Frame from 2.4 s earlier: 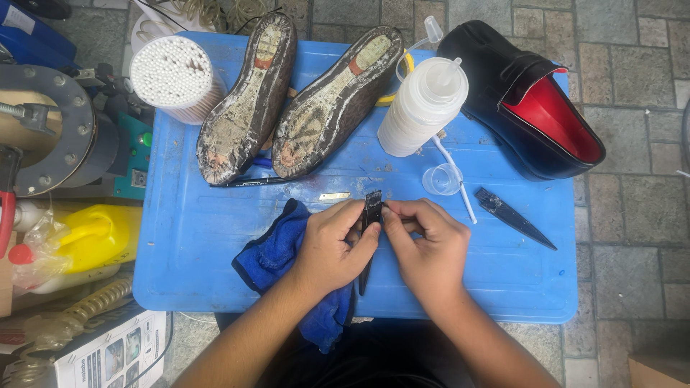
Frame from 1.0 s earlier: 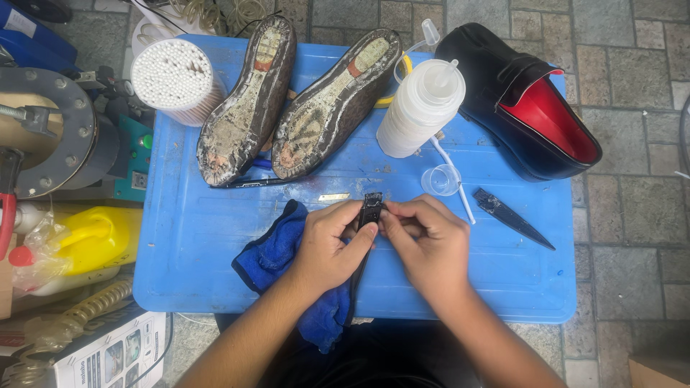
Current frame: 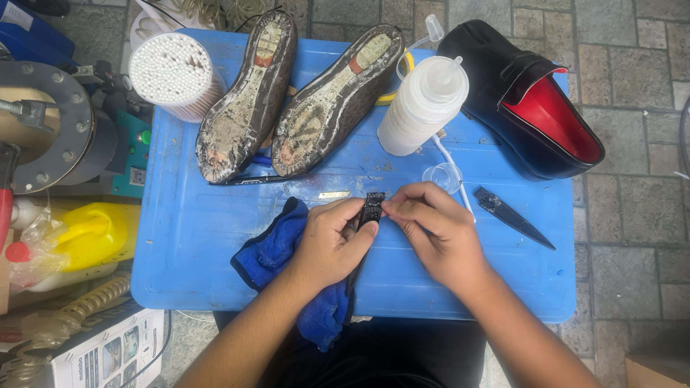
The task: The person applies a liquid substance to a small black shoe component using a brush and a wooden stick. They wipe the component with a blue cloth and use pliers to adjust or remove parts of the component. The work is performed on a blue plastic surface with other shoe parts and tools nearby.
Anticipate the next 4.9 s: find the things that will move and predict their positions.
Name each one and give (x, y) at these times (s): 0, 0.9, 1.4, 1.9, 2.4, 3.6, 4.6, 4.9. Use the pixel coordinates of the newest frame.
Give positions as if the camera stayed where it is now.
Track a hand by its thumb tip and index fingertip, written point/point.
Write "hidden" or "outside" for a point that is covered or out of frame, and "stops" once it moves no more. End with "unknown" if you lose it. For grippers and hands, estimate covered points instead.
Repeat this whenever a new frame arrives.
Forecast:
black tapered shoe strap piece: (368, 219) (366, 219) (363, 211) (349, 215) (328, 220) hidden (277, 296) (332, 203)
small yellow-handled blade tool: hidden (388, 209) (391, 205) (397, 229) (431, 237) stops
red-handled pliers: (4, 192) (4, 192) (4, 192) (4, 192) (4, 192) (25, 156) (283, 235) (397, 283)
left hand: (374, 223)/(380, 208) (373, 226)/(376, 212) (371, 215)/(379, 213) (349, 195)/(363, 185) (324, 199)/(343, 192) (96, 155)/(90, 155) (284, 307)/(266, 268) (337, 209)/(332, 188)
right hand: (392, 218)/(389, 208) (386, 216)/(383, 208) (393, 215)/(391, 205) (387, 232)/(390, 223) (351, 260)/(351, 240) (301, 238)/(295, 226) (359, 235)/(329, 189) (437, 295)/(374, 252)

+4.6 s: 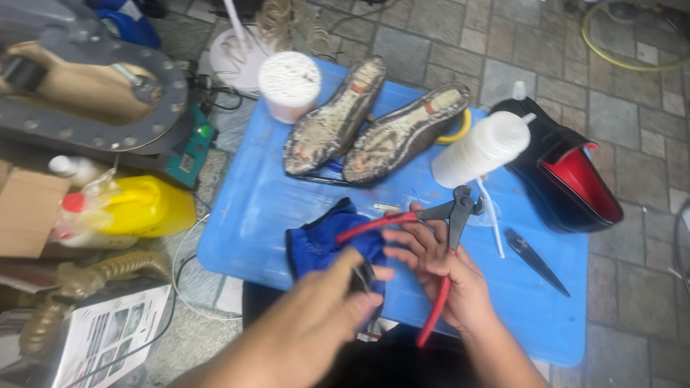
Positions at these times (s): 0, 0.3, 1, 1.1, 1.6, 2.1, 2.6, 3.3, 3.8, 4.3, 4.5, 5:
black tapered shoe strap piece: (364, 282) (418, 226) (450, 247) (450, 248) (443, 247) (434, 244) (419, 217) (437, 237) (432, 243) (435, 244) (432, 241) (424, 234)
red-handled pliers: (437, 235) (487, 307) (492, 316) (491, 316) (491, 316) (481, 316) (492, 323) (476, 313) stops
left hand: (371, 294)/(360, 256) (422, 233)/(421, 214) (446, 251)/(455, 238) (445, 251)/(454, 240) (443, 256)/(453, 238) (447, 269)/(435, 236) (440, 243)/(410, 217) (438, 245)/(438, 230) (434, 249)/(436, 240) (443, 267)/(439, 237) (448, 268)/(436, 235) (445, 258)/(406, 237)
right hand: (431, 262)/(408, 213) (479, 340)/(427, 282) (478, 349)/(423, 305) (477, 346)/(424, 307) (467, 321)/(445, 314) (459, 315)/(444, 313) (471, 329)/(452, 319) (473, 324)/(418, 296) (472, 326)/(421, 305) (478, 322)/(438, 307) (476, 317)/(444, 308) (469, 295)/(455, 309)

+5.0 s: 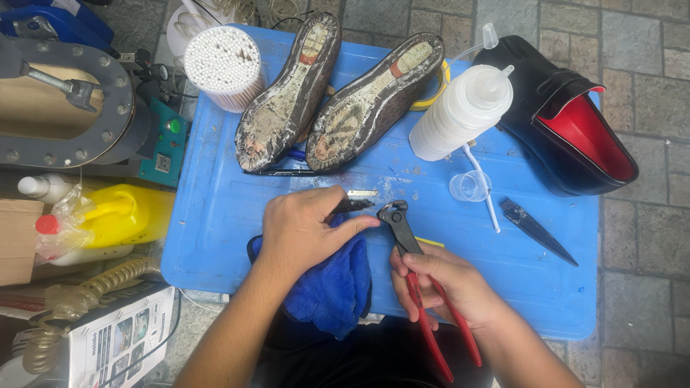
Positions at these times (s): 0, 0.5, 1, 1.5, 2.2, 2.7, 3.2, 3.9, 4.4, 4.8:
black tapered shoe strap piece: (349, 206) (347, 202) (345, 208) (352, 204) (248, 181) (343, 178) (392, 187) (393, 182) (395, 180) (398, 180)
small yellow-handled blade tool: (427, 241) (427, 241) (427, 241) (427, 241) (427, 241) (427, 241) (423, 239) (434, 177) (426, 173) (423, 174)
red-handled pliers: (418, 269) (412, 276) (428, 261) (423, 252) (365, 242) (337, 267) (359, 263) stops
left hand: (377, 224)/(333, 214) (357, 204)/(350, 196) (364, 208)/(369, 184) (384, 227)/(365, 188) (267, 174)/(247, 179) (346, 187)/(344, 166) (403, 197)/(400, 185) (408, 187)/(411, 180) (408, 187)/(410, 182) (408, 187)/(408, 188)
right hand: (411, 253)/(403, 271) (417, 282)/(378, 263) (434, 276)/(396, 234) (427, 261)/(394, 235) (370, 243)/(361, 229) (339, 276)/(336, 229) (425, 255)/(427, 243) (422, 186)/(431, 178) stops

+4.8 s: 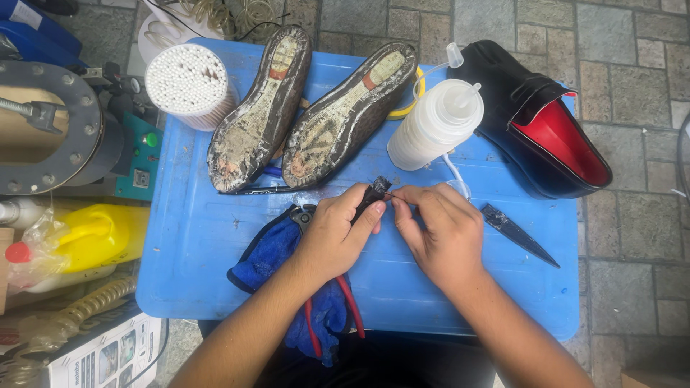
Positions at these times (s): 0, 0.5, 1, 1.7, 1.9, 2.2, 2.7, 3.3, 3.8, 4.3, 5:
black tapered shoe strap piece: (371, 197) (370, 199) (370, 204) (363, 209) (364, 210) (363, 200) (363, 202) (359, 206) (364, 203) stops
small yellow-handled blade tool: (390, 196) (391, 196) (393, 209) (397, 225) (405, 219) hidden hidden hidden hidden (376, 192) hidden
left hand: (381, 205)/(381, 205) (382, 207)/(382, 210) (380, 214)/(376, 212) (382, 237)/(368, 220) (381, 229)/(372, 220) (363, 211)/(373, 214) (365, 214)/(372, 213) (375, 225)/(370, 207) (388, 232)/(374, 206) (360, 209)/(375, 207) (361, 211)/(374, 214)
right hand: (393, 201)/(399, 197) (394, 204)/(397, 196) (387, 209)/(392, 202) (375, 207)/(380, 203) (380, 204)/(383, 199) (385, 209)/(388, 197) (381, 213)/(383, 197) (370, 216)/(372, 195) (376, 204)/(373, 204) (384, 201)/(383, 194) (380, 210)/(382, 196)

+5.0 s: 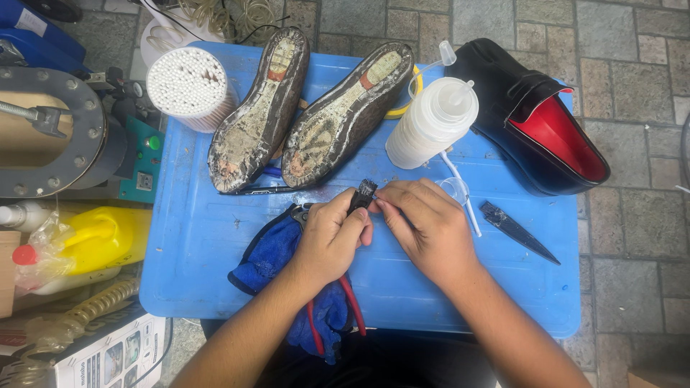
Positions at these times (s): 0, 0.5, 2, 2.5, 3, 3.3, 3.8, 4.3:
black tapered shoe strap piece: (361, 198) (362, 203) (366, 215) (368, 208) (366, 210) (366, 207) stops
left hand: (362, 208)/(376, 212) (370, 208)/(374, 213) (376, 215)/(385, 210) (375, 219)/(380, 220) (374, 221)/(369, 215) (375, 222)/(364, 218) (373, 212)/(379, 212) (373, 214)/(383, 214)

